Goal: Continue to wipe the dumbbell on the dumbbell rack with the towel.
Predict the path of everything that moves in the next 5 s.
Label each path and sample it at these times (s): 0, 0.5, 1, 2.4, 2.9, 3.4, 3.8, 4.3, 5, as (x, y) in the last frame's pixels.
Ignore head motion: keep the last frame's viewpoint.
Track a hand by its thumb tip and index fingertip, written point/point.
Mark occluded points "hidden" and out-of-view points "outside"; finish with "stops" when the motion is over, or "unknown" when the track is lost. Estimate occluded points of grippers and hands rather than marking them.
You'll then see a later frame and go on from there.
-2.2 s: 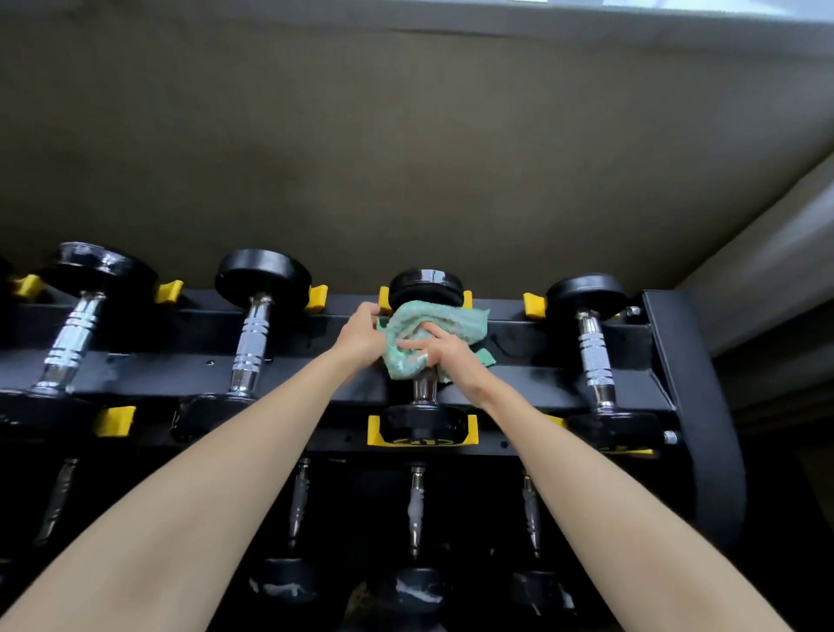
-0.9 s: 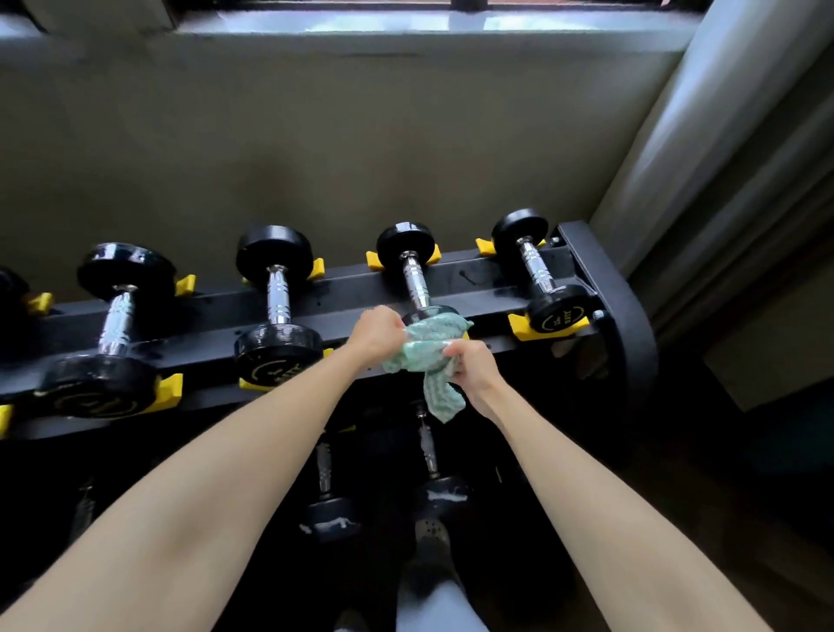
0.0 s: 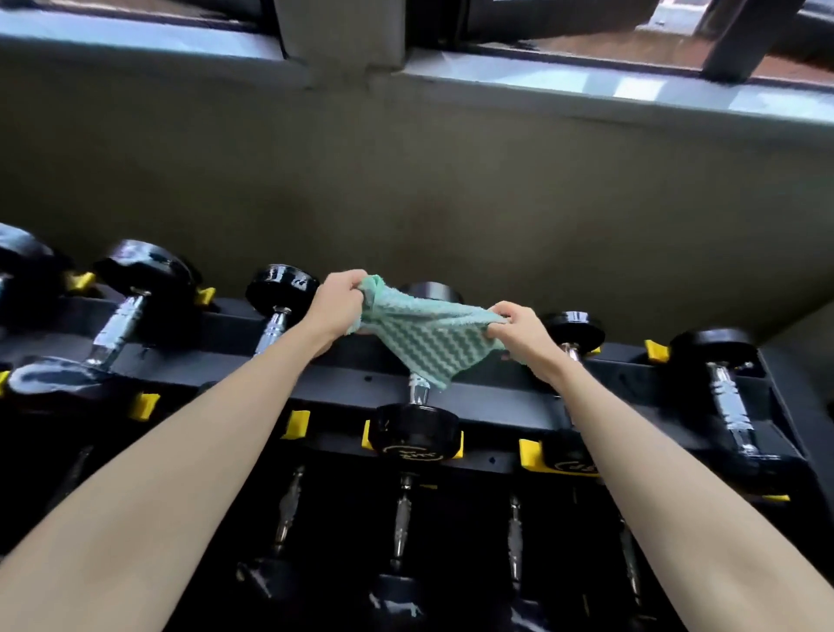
green striped towel: (427, 328) (416, 343) (439, 344) (414, 386) (417, 392) (401, 403) (411, 430) (513, 473) (425, 413)
left hand: (347, 303)/(367, 305) (378, 317)/(374, 324) (385, 308)/(381, 310) (419, 361)/(404, 381) (410, 388)/(384, 372) (378, 415)/(363, 448) (394, 457)/(394, 469) (464, 497)/(503, 471) (360, 415)/(382, 406)
right hand: (488, 334)/(482, 328) (462, 332)/(449, 338) (483, 359)/(488, 355) (424, 365)/(425, 392) (438, 397)/(446, 407) (408, 422)/(416, 444) (428, 462)/(427, 476) (532, 449)/(509, 448) (411, 431)/(398, 421)

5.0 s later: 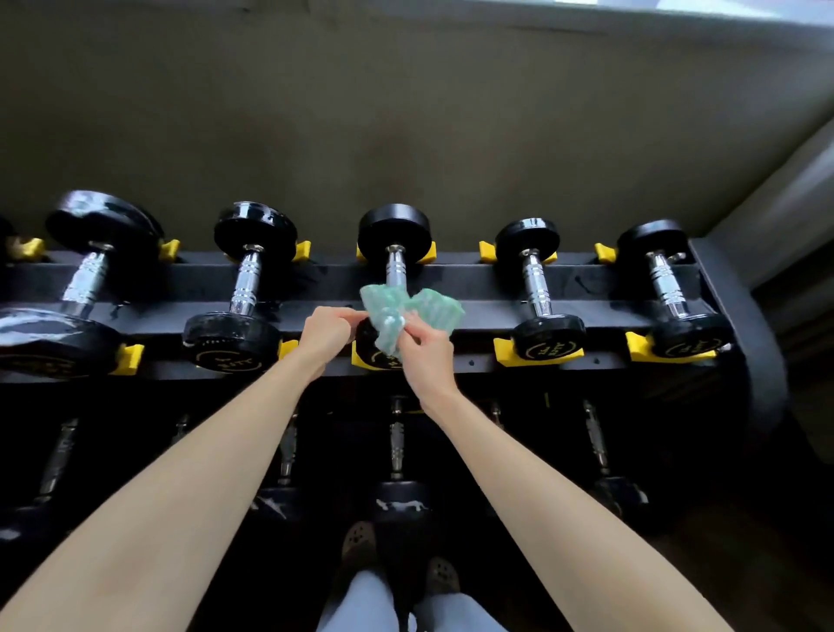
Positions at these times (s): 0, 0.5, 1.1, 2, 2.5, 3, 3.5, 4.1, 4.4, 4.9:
green striped towel: (407, 313) (438, 262) (443, 245) (375, 221) (442, 253) (404, 264) (400, 295) (390, 290) (401, 326) (306, 391)
left hand: (347, 329)/(366, 320) (354, 270)/(365, 274) (403, 277)/(391, 271) (336, 298)/(340, 293) (361, 254)/(362, 236) (376, 253)/(388, 237) (377, 308)/(382, 309) (356, 311)/(369, 317) (364, 357)/(375, 362) (267, 317)/(277, 325)
right hand: (396, 330)/(383, 325) (475, 248)/(448, 237) (442, 233)/(437, 226) (368, 241)/(357, 250) (466, 271)/(439, 253) (423, 278)/(390, 261) (436, 310)/(388, 314) (424, 334)/(382, 311) (434, 371)/(388, 354) (278, 393)/(307, 349)

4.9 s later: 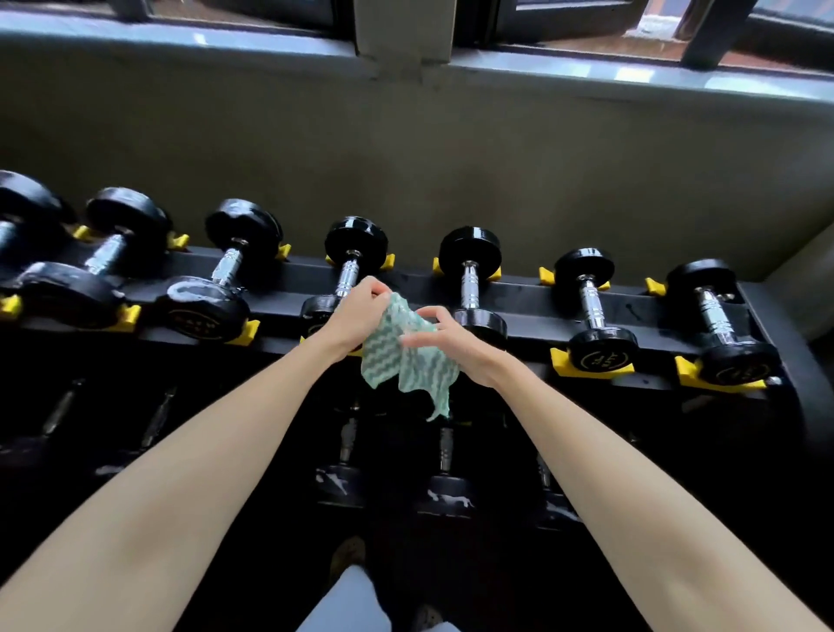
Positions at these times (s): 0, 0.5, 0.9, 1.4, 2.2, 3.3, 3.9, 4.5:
green striped towel: (409, 353) (336, 339) (303, 349) (324, 327) (364, 326) (406, 296) (352, 246) (348, 264)
left hand: (386, 293)/(392, 300) (325, 323)/(329, 322) (262, 346)/(274, 341) (290, 306)/(293, 305) (359, 316)/(367, 298) (397, 296)/(396, 266) (332, 232)/(323, 232) (297, 251)/(311, 244)
right hand: (397, 345)/(410, 323) (333, 328)/(346, 337) (348, 356)/(359, 357) (354, 334)/(360, 341) (383, 339)/(386, 333) (406, 277)/(393, 274) (363, 242)/(359, 240) (385, 263)/(392, 260)

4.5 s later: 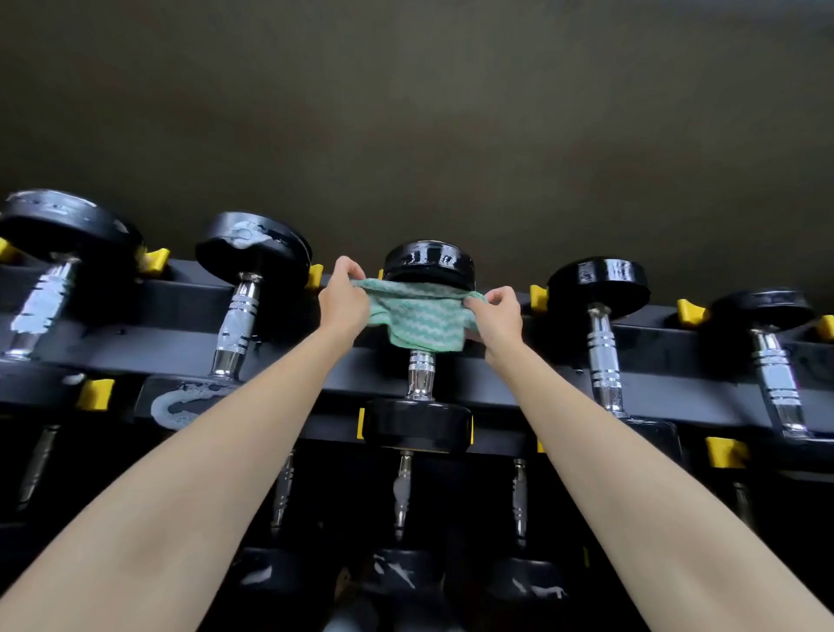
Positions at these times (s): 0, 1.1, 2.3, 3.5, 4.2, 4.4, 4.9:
green striped towel: (420, 313) (425, 382) (451, 383) (435, 298) (403, 261) (401, 273) (387, 279)
left hand: (344, 296)/(364, 283) (399, 387)/(380, 389) (458, 379)/(408, 367) (404, 295)/(417, 299) (348, 270)/(360, 269) (358, 297)/(358, 296) (349, 323)/(343, 317)
right hand: (470, 303)/(487, 305) (454, 393)/(466, 391) (508, 379)/(506, 385) (478, 268)/(467, 259) (420, 240)/(408, 251) (396, 235)/(393, 246) (360, 280)/(366, 283)

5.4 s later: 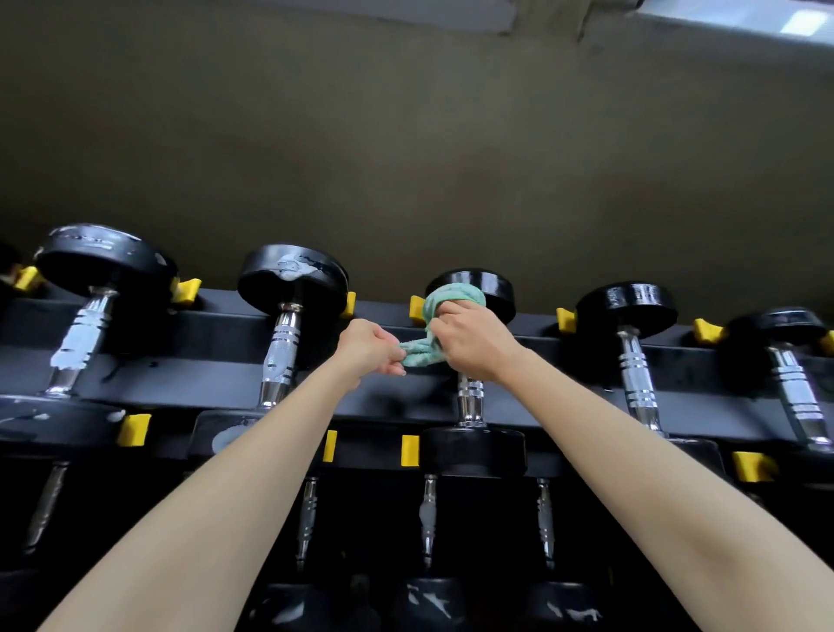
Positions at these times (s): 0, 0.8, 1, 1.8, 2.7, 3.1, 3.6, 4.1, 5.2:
green striped towel: (440, 322) (509, 363) (485, 362) (458, 400) (461, 535) (363, 471) (348, 410) (281, 425) (138, 489)
left hand: (402, 355)/(397, 350) (448, 357)/(450, 355) (426, 314)/(424, 309) (453, 399)/(427, 388) (439, 531)/(404, 528) (307, 518)/(259, 467) (267, 355)/(320, 359) (210, 388)/(251, 408) (84, 506)/(130, 451)
right hand: (450, 349)/(456, 356) (570, 342)/(563, 349) (541, 341)/(552, 348) (478, 382)/(483, 389) (480, 501)/(501, 526) (401, 470)/(424, 496) (387, 434)/(378, 400) (330, 475)/(294, 454) (169, 531)/(167, 490)

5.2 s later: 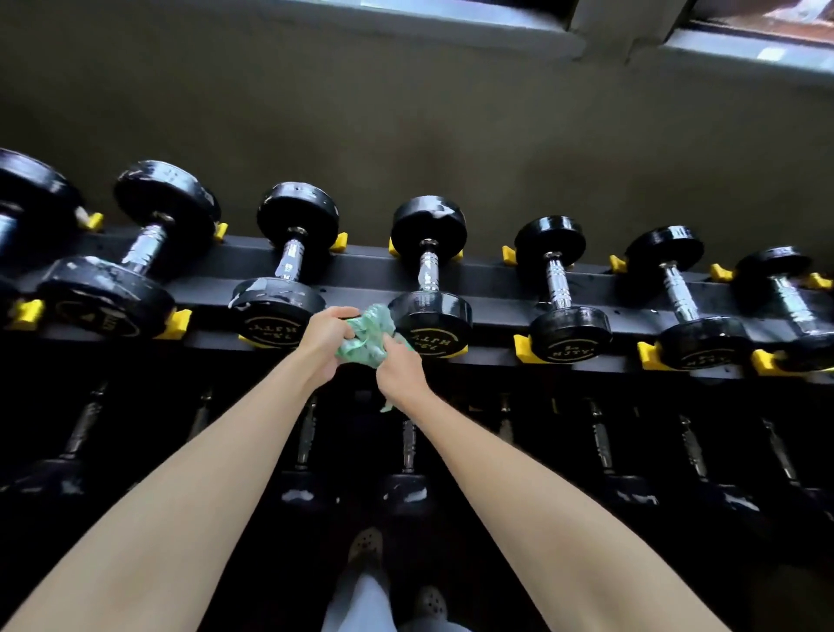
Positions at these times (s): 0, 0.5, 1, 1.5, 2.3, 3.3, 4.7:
green striped towel: (370, 339) (368, 330) (431, 243) (451, 245) (432, 252) (431, 287) (452, 284)
left hand: (345, 342)/(360, 317) (339, 283)/(342, 292) (394, 211)/(397, 208) (430, 210)/(430, 227) (408, 249)/(415, 245) (409, 289)/(429, 298) (455, 249)/(456, 263)
right hand: (395, 363)/(380, 347) (390, 338)/(378, 328) (441, 237)/(427, 226) (470, 244)/(446, 229) (445, 257)/(431, 247) (449, 291)/(452, 303) (489, 238)/(433, 265)

